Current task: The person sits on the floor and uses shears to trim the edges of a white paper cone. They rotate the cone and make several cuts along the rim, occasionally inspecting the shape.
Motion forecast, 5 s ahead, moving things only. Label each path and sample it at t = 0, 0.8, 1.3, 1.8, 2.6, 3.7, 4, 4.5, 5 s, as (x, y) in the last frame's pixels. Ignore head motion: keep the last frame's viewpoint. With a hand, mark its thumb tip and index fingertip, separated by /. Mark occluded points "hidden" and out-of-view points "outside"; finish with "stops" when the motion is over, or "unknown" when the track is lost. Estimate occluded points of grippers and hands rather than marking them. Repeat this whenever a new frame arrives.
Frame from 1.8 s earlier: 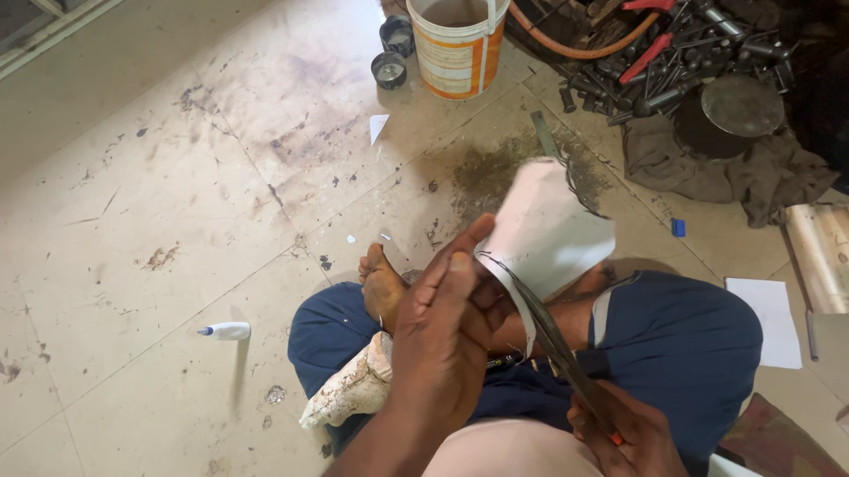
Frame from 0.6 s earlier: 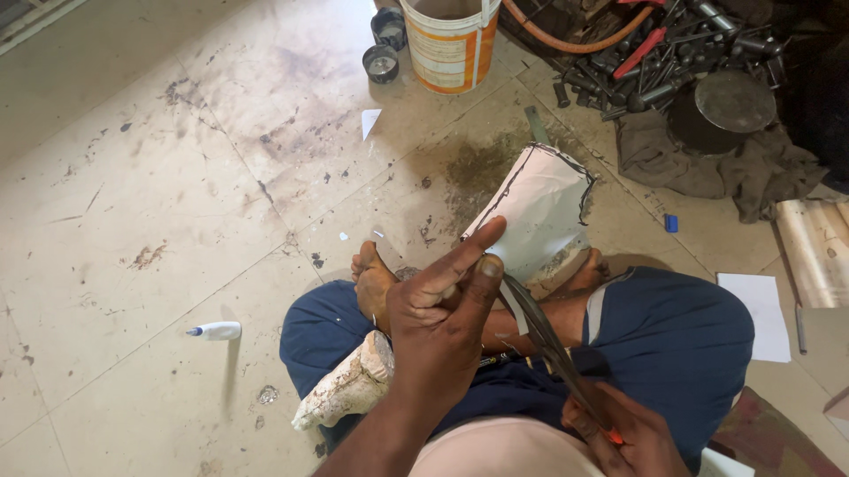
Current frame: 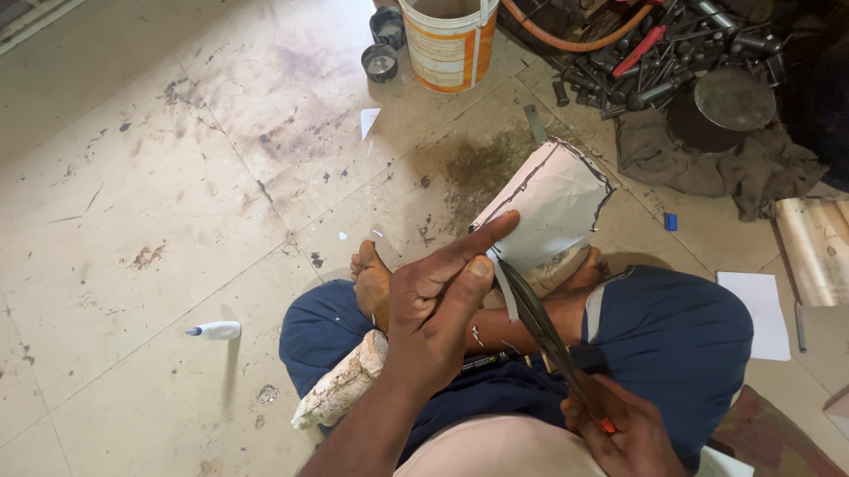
white paper cone: (547, 209) (531, 243) (529, 194) (502, 182) (478, 186) (459, 182) (463, 183) (450, 175) (429, 164)
red-handled metal shears: (554, 350) (548, 367) (540, 339) (531, 330) (513, 333) (507, 332) (504, 330) (500, 330) (494, 346)
left hand: (480, 268)/(502, 225) (469, 298)/(493, 258) (467, 246)/(493, 211) (423, 216)/(474, 194) (397, 228)/(449, 206) (378, 228)/(432, 206) (376, 227)/(435, 210) (367, 231)/(427, 210) (349, 176)/(400, 167)
right hand: (565, 406)/(567, 380) (559, 427)/(562, 400) (551, 391)/(552, 366) (543, 393)/(550, 375) (527, 382)/(524, 364) (516, 384)/(524, 359) (513, 379)/(508, 367) (505, 377)/(510, 369) (513, 386)/(508, 363)

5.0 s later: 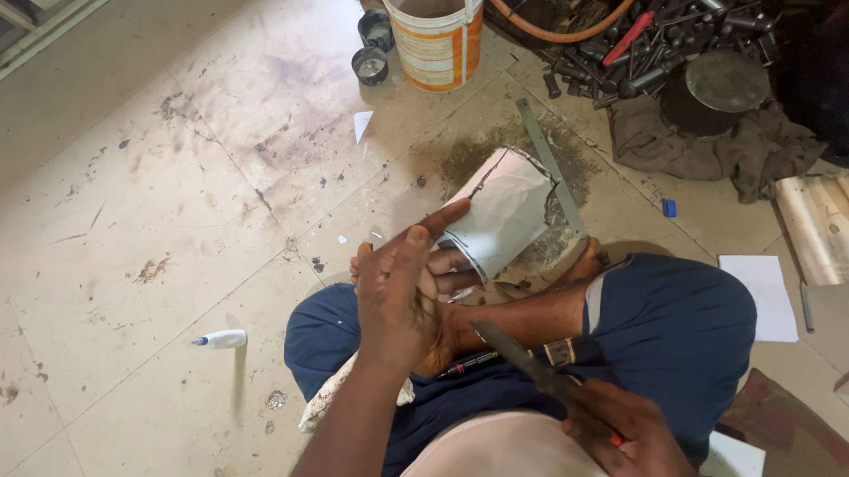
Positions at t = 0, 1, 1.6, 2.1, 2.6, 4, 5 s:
white paper cone: (501, 212) (543, 309) (500, 335) (476, 354) (468, 348) (435, 368) (394, 386)
red-handled metal shears: (547, 379) (704, 436) (704, 436) (704, 436) (704, 436) (627, 375) (582, 367)
left hand: (417, 230)/(465, 213) (545, 248)/(535, 259) (485, 354)/(466, 254) (488, 396)/(474, 311) (487, 380)/(449, 294) (435, 400)/(448, 326) (381, 415)/(407, 361)
right hand: (573, 425)/(565, 399) (536, 395)/(611, 266) (525, 367)/(544, 257) (502, 392)/(495, 286) (490, 365)/(512, 270) (676, 427)/(684, 418) (645, 424)/(620, 372)

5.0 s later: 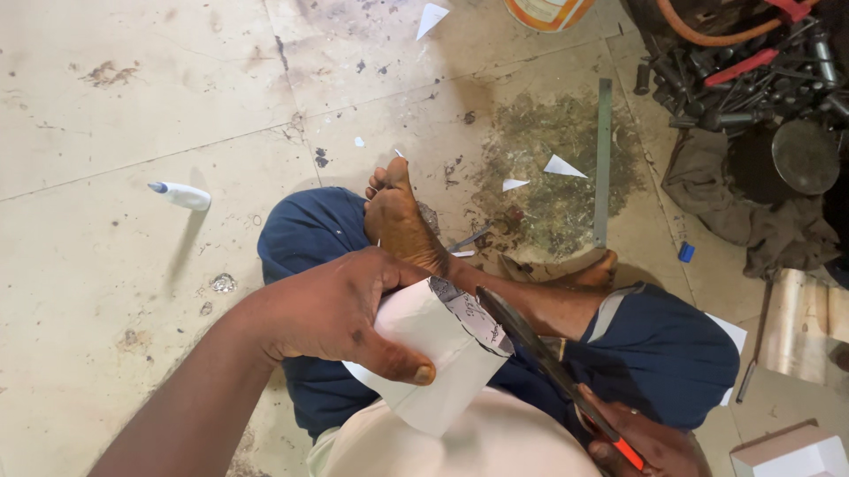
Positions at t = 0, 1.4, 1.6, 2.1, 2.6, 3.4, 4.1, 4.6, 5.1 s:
white paper cone: (438, 352) (452, 353) (464, 354) (505, 335) (543, 368) (534, 376) (178, 340) (147, 296) (307, 264)
red-handled metal shears: (557, 374) (559, 388) (565, 385) (609, 384) (573, 349) stops
tapered white plaster mold: (349, 305) (349, 305) (349, 305) (349, 305) (349, 305) (349, 305) (361, 319) (374, 297) (416, 290)
left hand: (424, 383)/(451, 327) (441, 376)/(454, 340) (455, 376)/(471, 336) (492, 366)/(520, 290) (549, 397)/(545, 310) (546, 405)/(540, 310) (146, 391)/(130, 271) (106, 344)/(116, 248) (308, 305)/(205, 176)
right hand: (596, 443)/(590, 390) (601, 459)/(592, 406) (607, 452)/(603, 403) (618, 466)/(619, 438) (664, 439)/(687, 396) (560, 406)/(589, 314) (351, 362)/(304, 306) (403, 307)/(402, 234) (437, 329)/(432, 272)

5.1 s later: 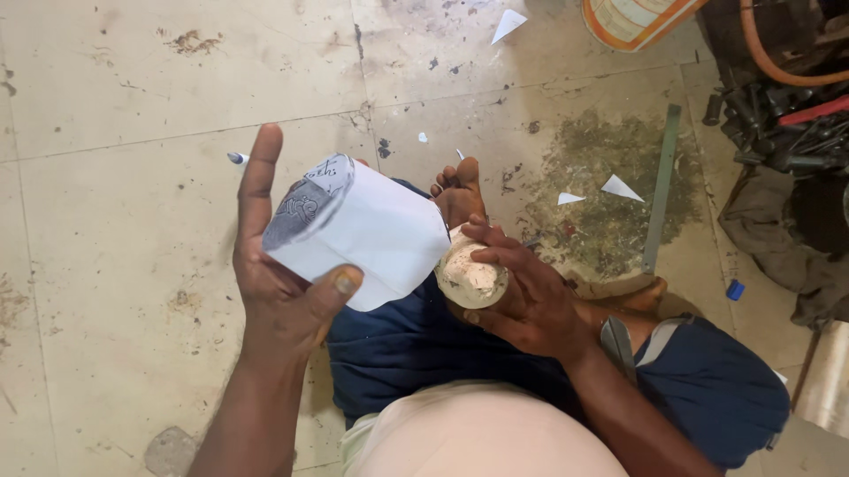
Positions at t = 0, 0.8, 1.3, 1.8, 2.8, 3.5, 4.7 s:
white paper cone: (361, 231) (485, 285) (487, 285) (484, 278) (456, 254) stops
tapered white plaster mold: (471, 268) (483, 283) (473, 284) (474, 283) (467, 261) (476, 263) (465, 270)
left hand: (362, 269)/(270, 132) (490, 336)/(491, 238) (490, 329)/(488, 236) (504, 325)/(483, 223) (446, 311)/(427, 201) (435, 293)/(436, 211) (441, 310)/(452, 229)
right hand: (467, 318)/(472, 259) (482, 329)/(536, 220) (512, 343)/(543, 243) (486, 306)/(490, 289) (521, 283)/(519, 267) (499, 339)/(482, 236) (485, 327)/(491, 313)

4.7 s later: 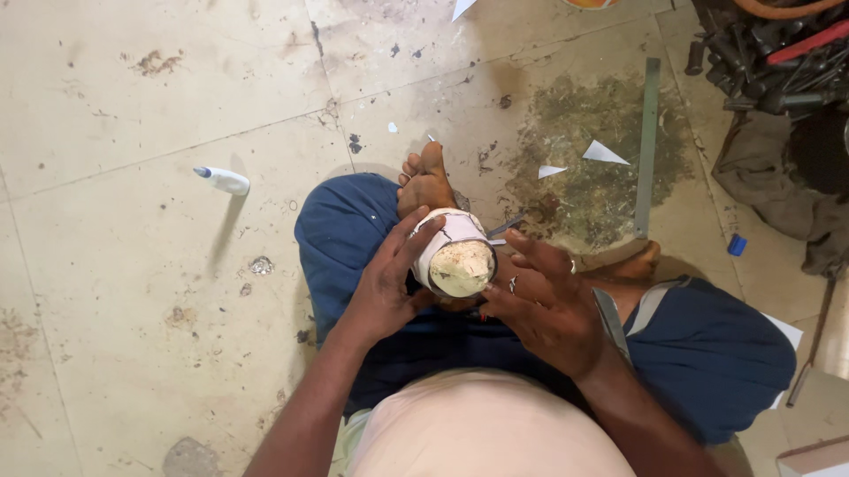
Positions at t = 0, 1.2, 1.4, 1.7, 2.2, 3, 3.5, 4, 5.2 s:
white paper cone: (448, 245) (464, 248) (462, 247) (462, 248) (463, 250) (463, 250) (467, 251) (470, 250) (443, 234)
left hand: (443, 300)/(442, 219) (474, 307)/(456, 221) (470, 306)/(452, 218) (467, 309)/(458, 214) (471, 321)/(462, 199) (471, 332)/(467, 200) (472, 331)/(477, 210) (480, 333)/(476, 201) (422, 288)/(415, 206)
right hand: (484, 312)/(486, 298) (491, 301)/(510, 266) (484, 310)/(510, 257) (483, 305)/(504, 253) (483, 310)/(507, 257) (479, 309)/(496, 259) (478, 309)/(498, 255) (480, 311)/(501, 259) (463, 301)/(487, 242)

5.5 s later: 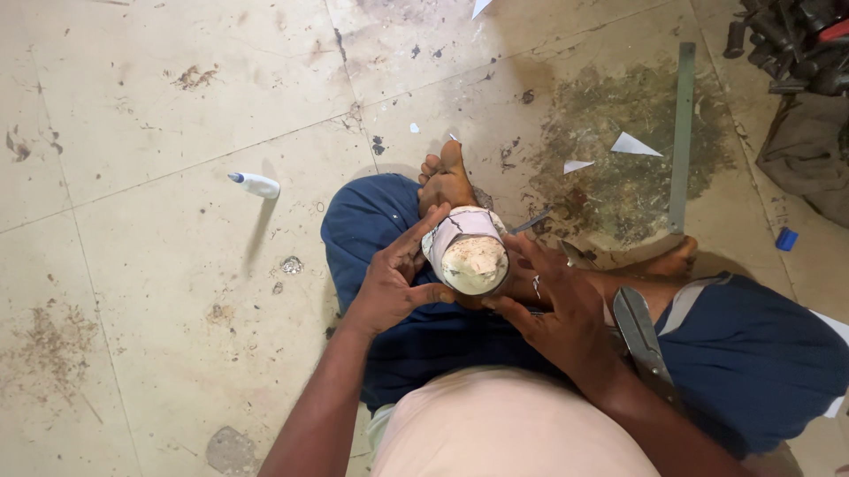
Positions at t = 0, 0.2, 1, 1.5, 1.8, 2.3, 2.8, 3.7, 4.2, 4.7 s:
white paper cone: (466, 238) (460, 237) (459, 235) (458, 240) (453, 242) (451, 244) (439, 246) (419, 246) (434, 243) (416, 247)
tapered white plaster mold: (471, 254) (463, 255) (453, 250) (446, 250) (442, 249) (438, 251) (426, 249) (406, 248) (421, 247) (401, 256)
left hand: (455, 301)/(444, 211) (450, 301)/(439, 207) (427, 277)/(424, 203) (414, 268)/(408, 198) (406, 271)/(400, 199) (398, 268)/(393, 207) (383, 270)/(359, 204) (363, 271)/(331, 200) (380, 268)/(384, 211) (374, 269)/(331, 184)
right hand: (491, 304)/(520, 236) (494, 300)/(521, 232) (473, 306)/(482, 269) (463, 329)/(461, 296) (465, 314)/(452, 294) (458, 324)/(446, 293) (457, 329)/(458, 280) (452, 327)/(452, 277) (437, 319)/(454, 242) (405, 306)/(411, 198)

